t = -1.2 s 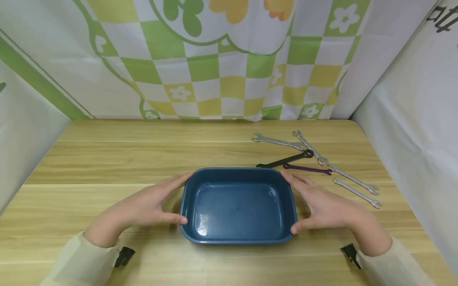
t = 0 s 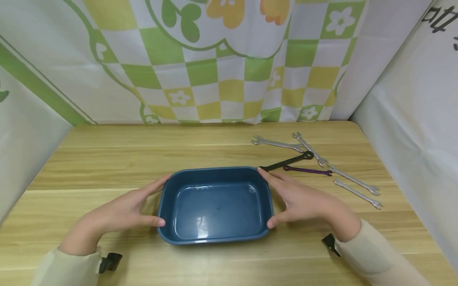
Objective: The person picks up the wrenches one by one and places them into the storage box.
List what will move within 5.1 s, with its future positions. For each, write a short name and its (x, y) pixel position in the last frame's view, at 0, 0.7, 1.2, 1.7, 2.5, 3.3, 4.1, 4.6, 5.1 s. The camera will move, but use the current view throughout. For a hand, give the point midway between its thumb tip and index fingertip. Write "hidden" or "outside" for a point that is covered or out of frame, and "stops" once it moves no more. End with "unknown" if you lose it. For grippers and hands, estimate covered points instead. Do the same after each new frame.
blue plastic storage box: (216, 205) (204, 196) (203, 185) (202, 174) (202, 167) stops
left hand: (166, 194) (156, 185) (155, 175) (158, 165) (158, 159) (155, 160) (151, 165) stops
right hand: (255, 193) (243, 184) (239, 174) (238, 163) (236, 157) (278, 155) (337, 174) (343, 185) (341, 192)

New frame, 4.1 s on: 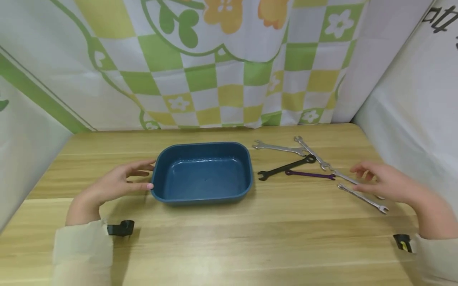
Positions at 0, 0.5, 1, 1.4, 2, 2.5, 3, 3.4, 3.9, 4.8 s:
short silver wrench: (363, 198) (363, 198) (362, 199) (362, 199) (360, 201) (360, 203) (360, 200) (356, 196) (343, 185) (295, 172)
right hand: (340, 178) (347, 189) (345, 197) (344, 196) (345, 198) (348, 199) (344, 196) (338, 191) (326, 182) (281, 169)

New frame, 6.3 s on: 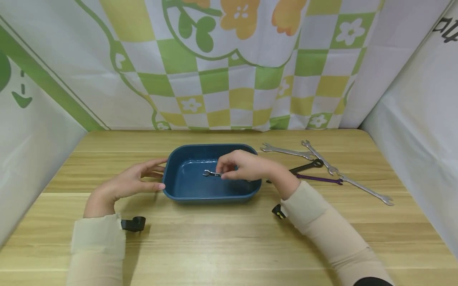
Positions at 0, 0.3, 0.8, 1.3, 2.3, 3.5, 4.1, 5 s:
short silver wrench: (224, 176) (222, 181) (222, 187) stops
right hand: (215, 177) (211, 182) (212, 187) (213, 189) (215, 184) (269, 166) (310, 164) (346, 169)

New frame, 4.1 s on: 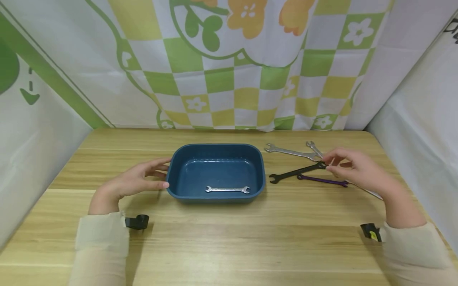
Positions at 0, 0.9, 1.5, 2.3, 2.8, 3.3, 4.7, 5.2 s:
long silver wrench: (373, 193) (373, 193) (373, 193) (371, 193) (369, 192) (370, 192) (366, 187) (359, 182)
right hand: (315, 165) (351, 171) (352, 180) (346, 186) (345, 187) (346, 188) (339, 180) (332, 174)

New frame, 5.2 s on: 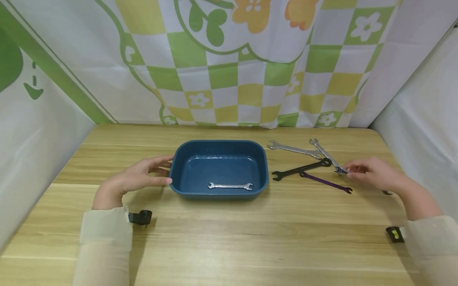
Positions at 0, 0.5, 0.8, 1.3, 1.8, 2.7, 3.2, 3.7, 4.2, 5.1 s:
long silver wrench: (364, 180) (354, 175) (346, 174) (329, 169) (309, 165) (261, 157) (240, 162) (232, 169) (232, 176) (235, 178)
right hand: (336, 172) (327, 168) (319, 166) (303, 163) (284, 159) (241, 154) (221, 162) (212, 168) (212, 174) (215, 177)

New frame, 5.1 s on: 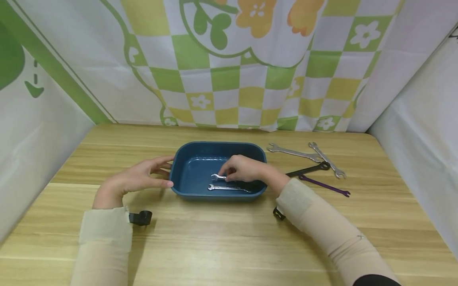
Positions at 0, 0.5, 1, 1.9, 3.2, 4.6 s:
right hand: (215, 178) (217, 181) (219, 182) (234, 164) (308, 165) (304, 184)

